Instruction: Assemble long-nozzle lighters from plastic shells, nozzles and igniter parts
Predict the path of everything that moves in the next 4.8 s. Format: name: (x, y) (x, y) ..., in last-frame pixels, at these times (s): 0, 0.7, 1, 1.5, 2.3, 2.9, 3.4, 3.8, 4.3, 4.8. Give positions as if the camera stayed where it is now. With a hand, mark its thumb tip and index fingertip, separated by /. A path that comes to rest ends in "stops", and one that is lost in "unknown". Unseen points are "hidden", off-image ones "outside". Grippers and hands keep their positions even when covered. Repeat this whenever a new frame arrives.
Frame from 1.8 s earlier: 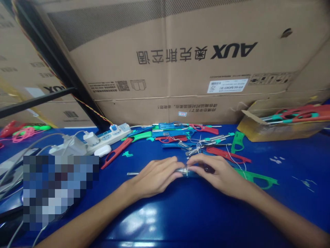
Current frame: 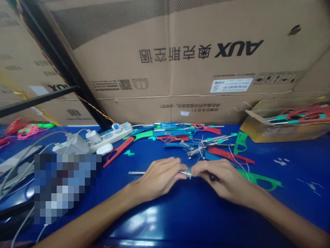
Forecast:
blue long-nozzle lighter: (175, 174) (175, 174) (175, 174) (179, 172) (177, 171) (175, 172) (176, 173) (175, 165) (176, 168) (178, 178)
small clear lighter insert with metal tip: (186, 173) (179, 160) (184, 169) (197, 151) (201, 146) (199, 154) (200, 153) (205, 145) (212, 145) (215, 144)
small dark red screwdriver: (211, 177) (208, 171) (204, 176) (214, 160) (215, 154) (210, 157) (212, 157) hidden hidden hidden
left hand: (185, 178)/(187, 173) (179, 166)/(181, 157) (187, 174)/(186, 171) (187, 181)/(189, 164) (182, 178)/(184, 167) (180, 179)/(181, 169) (181, 181)/(183, 172) (179, 167)/(179, 165) (181, 172)/(179, 168) (182, 186)/(186, 171)
right hand: (202, 173)/(193, 178) (192, 173)/(186, 162) (191, 175)/(187, 171) (201, 156)/(195, 150) (205, 150)/(199, 145) (201, 157)/(197, 153) (202, 155)/(199, 153) (209, 147)/(202, 143) (203, 151)/(209, 146) (205, 147)/(214, 147)

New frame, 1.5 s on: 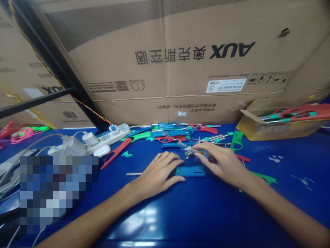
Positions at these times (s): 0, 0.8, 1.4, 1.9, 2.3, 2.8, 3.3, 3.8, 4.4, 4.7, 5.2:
blue long-nozzle lighter: (177, 172) (175, 171) (173, 172) (174, 173) (173, 165) (174, 168) (176, 177) (175, 177) (175, 177) (174, 177) (180, 181)
small clear lighter insert with metal tip: (194, 151) (198, 145) (196, 154) (197, 152) (202, 144) (208, 144) (211, 143) (237, 146) (243, 150) (246, 153) (246, 153)
small dark red screwdriver: (211, 158) (212, 153) (207, 156) (209, 156) hidden hidden hidden hidden hidden hidden (317, 176)
left hand: (185, 181)/(186, 164) (180, 178)/(182, 167) (178, 179)/(179, 169) (179, 181)/(181, 171) (177, 167)/(177, 165) (179, 172)/(177, 168) (180, 186)/(184, 171) (178, 185)/(181, 176) (179, 184)/(181, 176) (179, 184)/(181, 175) (189, 190)/(187, 179)
right hand: (198, 155)/(192, 150) (202, 150)/(196, 145) (198, 156)/(195, 153) (199, 155)/(196, 153) (206, 146)/(199, 143) (200, 151)/(206, 146) (202, 147)/(210, 146) (229, 142)/(236, 141) (236, 147)/(238, 148) (268, 155)/(268, 152) (290, 174)/(291, 177)

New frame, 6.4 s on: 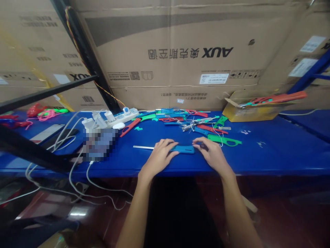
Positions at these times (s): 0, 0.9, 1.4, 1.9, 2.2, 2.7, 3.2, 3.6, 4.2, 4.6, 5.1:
blue long-nozzle lighter: (172, 149) (172, 150) (170, 150) (168, 155) (168, 155) (168, 154) (169, 155) (167, 153) (169, 137) (168, 140) (168, 140)
small dark red screwdriver: (202, 145) (214, 141) (222, 139) (208, 141) (207, 141) (208, 141) (201, 138) (197, 129) (192, 119) stops
left hand: (179, 152)/(180, 145) (177, 152)/(180, 144) (194, 156)/(195, 145) (192, 160)/(194, 154) (192, 161)/(195, 155) (192, 161)/(195, 155) (192, 160)/(195, 153) (190, 157)/(190, 149) (187, 140)/(185, 132) (187, 141)/(185, 135) (188, 141)/(186, 136)
right hand: (196, 146)/(193, 144) (197, 145)/(191, 141) (221, 135)/(221, 137) (207, 139)/(210, 134) (207, 139)/(210, 135) (207, 139)/(211, 136) (204, 140)/(202, 128) (192, 135)/(187, 125) (193, 119)/(188, 110) stops

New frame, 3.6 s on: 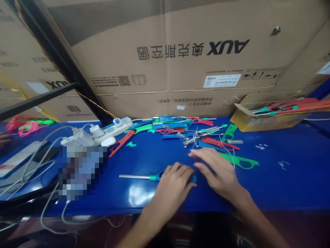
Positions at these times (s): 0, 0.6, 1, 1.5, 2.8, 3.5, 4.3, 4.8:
blue long-nozzle lighter: (166, 178) (168, 154) (167, 157) stops
small dark red screwdriver: (204, 157) (196, 139) stops
left hand: (195, 184)/(195, 174) (190, 160)/(187, 148) (191, 160)/(188, 152) stops
right hand: (197, 164)/(191, 153) (198, 137)/(191, 127) (198, 139)/(191, 131) (197, 138)/(192, 130) (196, 140)/(191, 132) (198, 138)/(192, 128) (198, 140)/(190, 132) (197, 141)/(192, 136)

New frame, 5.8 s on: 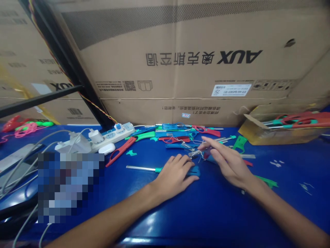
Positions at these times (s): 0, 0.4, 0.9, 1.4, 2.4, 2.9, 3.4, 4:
small dark red screwdriver: (206, 154) (206, 152) (205, 155) (204, 154) (205, 155) (206, 158) (206, 160) (205, 161)
right hand: (210, 152)/(201, 139) (210, 152)/(201, 138) (211, 152)/(202, 137) (210, 153)/(201, 137) (209, 154)/(199, 140) (205, 156)/(199, 145) stops

